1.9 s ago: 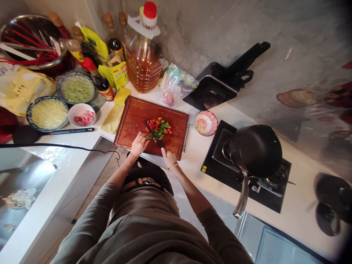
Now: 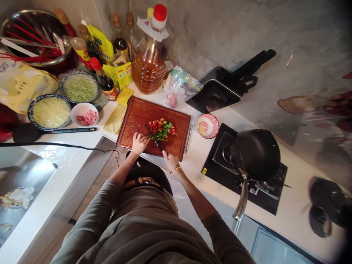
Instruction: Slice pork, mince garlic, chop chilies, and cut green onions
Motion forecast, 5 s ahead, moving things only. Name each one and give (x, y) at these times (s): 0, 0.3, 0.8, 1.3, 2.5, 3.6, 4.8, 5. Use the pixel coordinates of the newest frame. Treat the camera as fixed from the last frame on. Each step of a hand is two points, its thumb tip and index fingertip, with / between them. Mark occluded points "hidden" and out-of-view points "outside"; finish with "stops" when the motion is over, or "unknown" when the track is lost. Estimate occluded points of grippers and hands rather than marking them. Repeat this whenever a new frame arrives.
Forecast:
black kitchen knife: (154, 139) (153, 138) (153, 136) (152, 136) (152, 133) (172, 118) (173, 125) (172, 127)
left hand: (149, 139)/(151, 139) (149, 140)/(150, 139) (147, 139)/(146, 138) (147, 139)/(147, 138) (148, 135)/(148, 136) (153, 103)/(155, 107) (153, 107)/(155, 110) (154, 109)/(155, 113)
right hand: (163, 151)/(163, 154) (161, 150)/(161, 154) (162, 149)/(161, 152) (158, 146)/(159, 148) (159, 145)/(157, 149) (176, 118)/(181, 125) (176, 127)/(180, 135) (174, 129)/(179, 135)

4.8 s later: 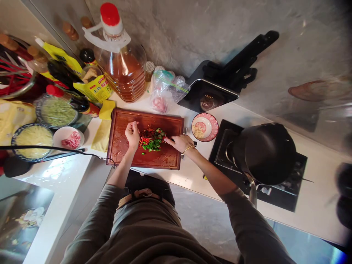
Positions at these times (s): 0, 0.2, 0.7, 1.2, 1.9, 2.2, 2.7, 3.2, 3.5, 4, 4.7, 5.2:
black kitchen knife: (161, 137) (161, 138) (161, 132) (162, 135) (159, 145) (158, 142) (160, 140) (161, 137) (161, 139) (163, 131) (164, 140) (159, 146)
left hand: (134, 122)/(138, 124) (137, 124)/(140, 127) (135, 118)/(139, 120) (139, 118)/(142, 121) (133, 133)/(136, 134) (134, 132)/(138, 134) (132, 127)/(136, 128) (136, 125)/(139, 127) (137, 128)/(139, 130) (141, 119)/(144, 121) (139, 122)/(142, 124) (135, 132)/(138, 135)
right hand: (164, 140)/(172, 144) (163, 141)/(171, 144) (166, 134)/(173, 137) (167, 135)/(174, 137) (163, 147)/(171, 147) (163, 144)/(171, 146) (163, 141)/(171, 143) (165, 139)/(172, 141) (164, 141)/(170, 141) (168, 132)/(174, 135) (167, 142)/(174, 146) (163, 148)/(171, 151)

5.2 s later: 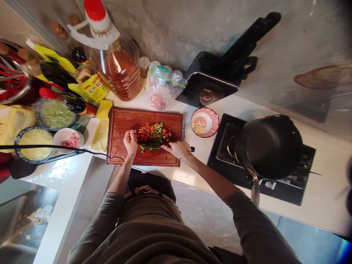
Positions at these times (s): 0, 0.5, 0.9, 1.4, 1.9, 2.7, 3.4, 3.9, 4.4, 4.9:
black kitchen knife: (157, 144) (158, 142) (158, 137) (156, 141) (163, 135) (172, 135) (156, 148) (158, 146) (159, 141) (160, 140)
left hand: (132, 131)/(136, 133) (131, 128)/(135, 129) (134, 125)/(138, 126) (131, 128)/(134, 130) (139, 123)/(142, 124) (150, 115)/(152, 116) (126, 136)/(130, 136) (134, 133)/(137, 135) (131, 129)/(135, 130) (133, 128)/(137, 129)
right hand: (161, 145)/(170, 148) (162, 144)/(170, 146) (163, 139)/(170, 140) (160, 143)/(167, 143) (167, 137)/(174, 138) (175, 138)/(179, 139) (160, 149)/(168, 150) (163, 147)/(170, 147) (163, 144)/(172, 146) (165, 143)/(172, 144)

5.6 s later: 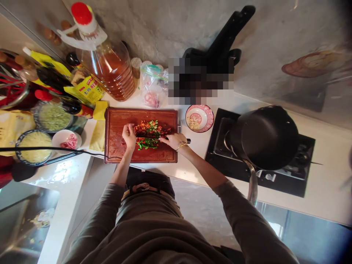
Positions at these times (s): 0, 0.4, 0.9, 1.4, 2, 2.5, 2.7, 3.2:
black kitchen knife: (156, 136) (155, 149) (154, 148) (155, 146) (155, 150) (156, 145) (155, 145) (160, 141)
left hand: (132, 122)/(135, 124) (127, 135)/(131, 136) (127, 135)/(131, 137) (131, 134)/(134, 136) (129, 137)/(133, 138) (131, 135)/(134, 136) (128, 133)/(132, 134) (138, 128)/(141, 129)
right hand: (160, 139)/(168, 141) (160, 149)/(168, 150) (158, 148)/(168, 150) (161, 148)/(168, 148) (160, 150)/(168, 152) (160, 147)/(167, 147) (160, 146)/(168, 147) (165, 142)/(172, 143)

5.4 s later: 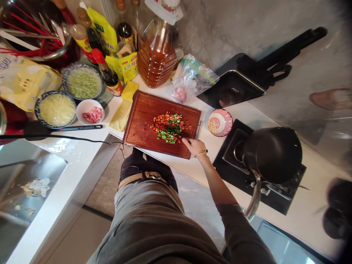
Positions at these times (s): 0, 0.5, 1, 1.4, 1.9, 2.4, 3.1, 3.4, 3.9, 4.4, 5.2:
black kitchen knife: (175, 134) (174, 132) (170, 131) (167, 131) (168, 132) (178, 127) (177, 129) (187, 120) (188, 119) (184, 124) (185, 126)
right hand: (182, 139)/(185, 143) (178, 134)/(184, 139) (173, 134)/(178, 139) (170, 135)/(175, 141) (170, 135)/(176, 139) (181, 131)/(188, 135) (179, 132)/(183, 137) (190, 121)/(193, 128) (191, 122)/(193, 128) (187, 126)/(189, 131) (188, 129)/(189, 135)

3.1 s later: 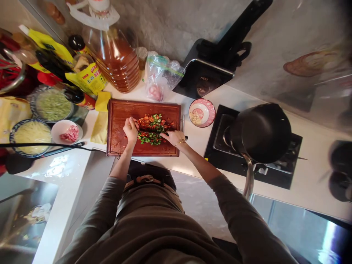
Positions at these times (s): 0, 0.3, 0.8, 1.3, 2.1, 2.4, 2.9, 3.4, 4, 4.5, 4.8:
black kitchen knife: (156, 132) (162, 121) (165, 120) (163, 125) (163, 128) (163, 132) (171, 121) (168, 126) (169, 121) stops
left hand: (131, 119)/(135, 123) (133, 102)/(139, 108) (146, 98)/(149, 105) (143, 103)/(146, 109) (140, 105)/(143, 111) (144, 111)/(147, 117) (155, 92)/(156, 100) (149, 98)/(151, 105) stops
right hand: (160, 135)/(167, 138) (166, 123)/(173, 127) (170, 122)/(175, 127) (166, 126)/(172, 130) (166, 130)/(172, 135) (166, 136)/(172, 140) (175, 122)/(178, 129) (171, 127)/(175, 133) stops

